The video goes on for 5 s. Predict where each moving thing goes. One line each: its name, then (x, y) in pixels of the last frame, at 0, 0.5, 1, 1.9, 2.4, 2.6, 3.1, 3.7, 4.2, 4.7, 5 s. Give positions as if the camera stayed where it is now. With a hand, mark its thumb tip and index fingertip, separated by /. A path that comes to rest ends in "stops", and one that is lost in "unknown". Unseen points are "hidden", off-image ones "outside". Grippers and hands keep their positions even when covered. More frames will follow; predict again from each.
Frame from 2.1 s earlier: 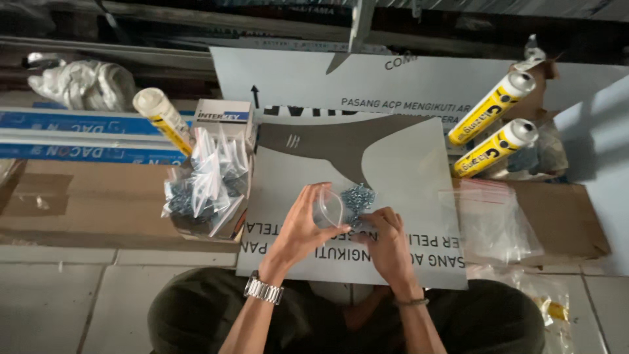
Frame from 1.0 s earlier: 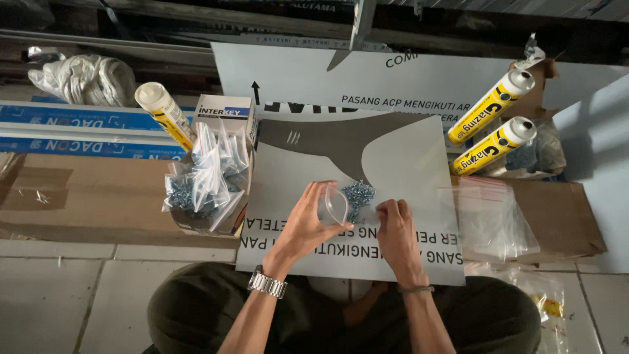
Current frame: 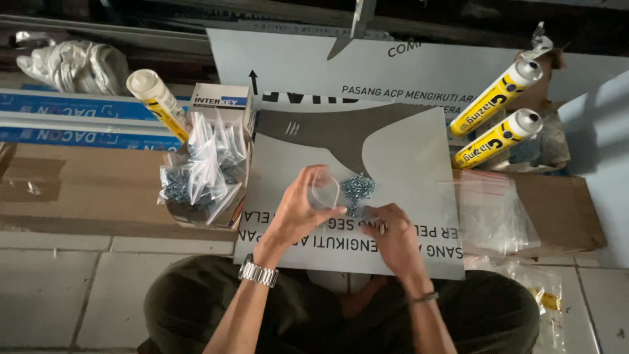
small clear zip bag: (323, 193) (314, 182) (317, 173) (309, 173) (312, 174) (312, 174) (311, 175) (315, 178) stops
left hand: (345, 212)/(327, 168) (337, 202)/(317, 157) (336, 197)/(320, 144) (332, 192)/(312, 147) (333, 194)/(315, 149) (332, 194)/(314, 150) (332, 196)/(314, 151) (333, 201)/(319, 152) (334, 203)/(320, 156) stops
right hand: (361, 224)/(369, 212) (384, 217)/(379, 215) (328, 164)/(324, 160) (377, 191)/(378, 187) (383, 195)/(383, 190) (382, 202)/(384, 194) (393, 200)/(395, 194) (330, 176)/(331, 170) (366, 198)/(371, 185) (382, 197)/(381, 192) (395, 194)/(394, 186)

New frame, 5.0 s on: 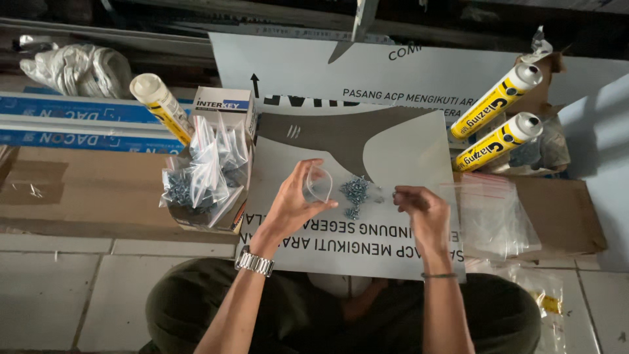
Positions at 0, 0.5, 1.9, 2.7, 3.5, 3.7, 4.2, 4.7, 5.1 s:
right hand: (397, 197)/(396, 189) (330, 174)/(324, 167) (370, 187)/(376, 186) (388, 191)/(388, 188) (367, 188)/(369, 185) (376, 192)/(376, 188) (335, 183)/(334, 176) (375, 194)/(375, 177) (371, 187)/(371, 181)

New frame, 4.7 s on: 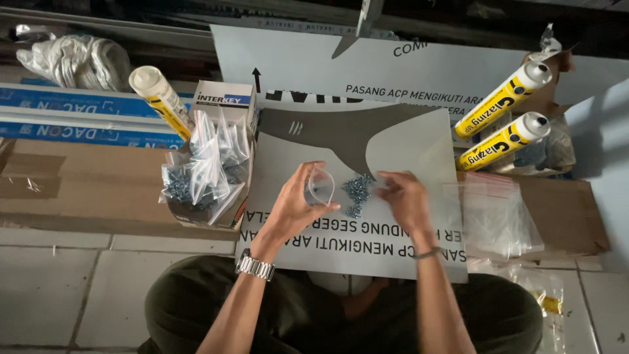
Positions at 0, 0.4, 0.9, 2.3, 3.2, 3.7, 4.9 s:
right hand: (378, 192)/(378, 175) (373, 185)/(373, 179) (384, 197)/(385, 192) (377, 193)/(374, 192) (380, 197)/(381, 194) (362, 175)/(359, 171) (377, 203)/(375, 197)

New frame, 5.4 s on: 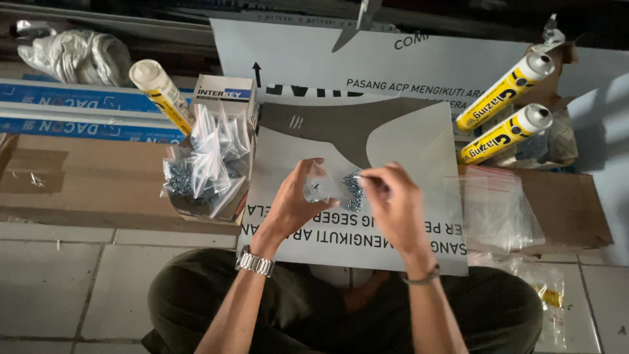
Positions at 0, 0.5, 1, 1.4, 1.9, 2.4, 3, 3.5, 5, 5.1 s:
small clear zip bag: (321, 185) (323, 184) (318, 183) (318, 182) (319, 184) (319, 186) (317, 183) (318, 184) (308, 176) (307, 175)
left hand: (336, 205)/(323, 159) (341, 205)/(326, 159) (337, 202)/(322, 158) (338, 203)/(323, 158) (334, 205)/(323, 160) (335, 204)/(322, 159) (334, 204)/(321, 159) (335, 204)/(322, 159) (332, 192)/(312, 152) (330, 193)/(311, 152)
right hand: (363, 179)/(360, 176) (391, 190)/(390, 185) (398, 190)/(398, 188) (392, 183)/(390, 179) (390, 180)/(391, 182) (361, 178)/(359, 174) (360, 213)/(364, 211) (372, 175)/(370, 168) (363, 210)/(369, 200) (363, 208)/(368, 201)

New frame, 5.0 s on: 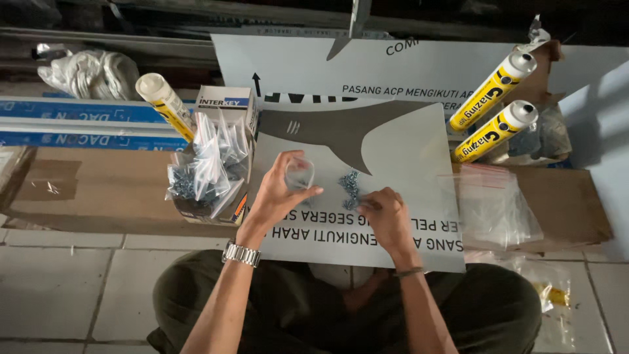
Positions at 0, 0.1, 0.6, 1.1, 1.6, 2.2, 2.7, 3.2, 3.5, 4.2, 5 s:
small clear zip bag: (300, 175) (299, 175) (301, 178) (297, 178) (297, 181) (302, 181) (307, 185) (303, 184) (306, 184) (304, 187) (300, 185)
left hand: (322, 189)/(303, 153) (321, 191)/(303, 153) (322, 195)/(304, 156) (317, 193)/(300, 157) (318, 194)/(301, 158) (323, 199)/(306, 158) (322, 205)/(308, 161) (323, 204)/(306, 161) (323, 205)/(308, 161) (321, 207)/(305, 163) (320, 202)/(305, 163)
right hand: (358, 208)/(364, 199) (358, 207)/(362, 200) (364, 212)/(369, 208) (382, 205)/(383, 195) (373, 207)/(364, 191) (361, 200)/(360, 197) (345, 174)/(342, 170) (366, 201)/(367, 196) (355, 196)/(354, 191) (349, 182)/(348, 177) (355, 195)/(352, 191)

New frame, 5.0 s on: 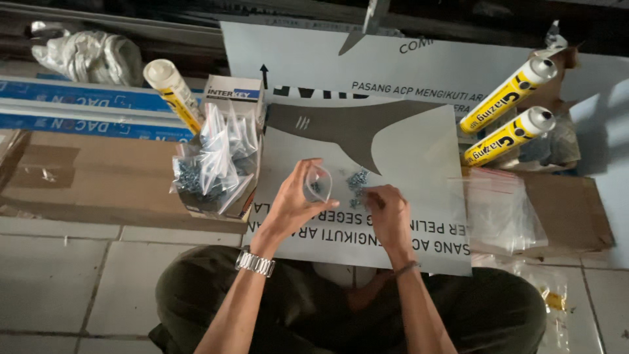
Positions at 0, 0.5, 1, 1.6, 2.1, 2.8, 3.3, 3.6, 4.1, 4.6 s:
right hand: (368, 196)/(364, 192) (348, 176)/(351, 178) (338, 158)/(342, 158) (366, 212)/(367, 206) (366, 210)/(368, 207) (350, 212)/(352, 204) (362, 208)/(365, 206) (379, 217)/(372, 212) (367, 189)/(365, 184) (355, 211)/(356, 201)

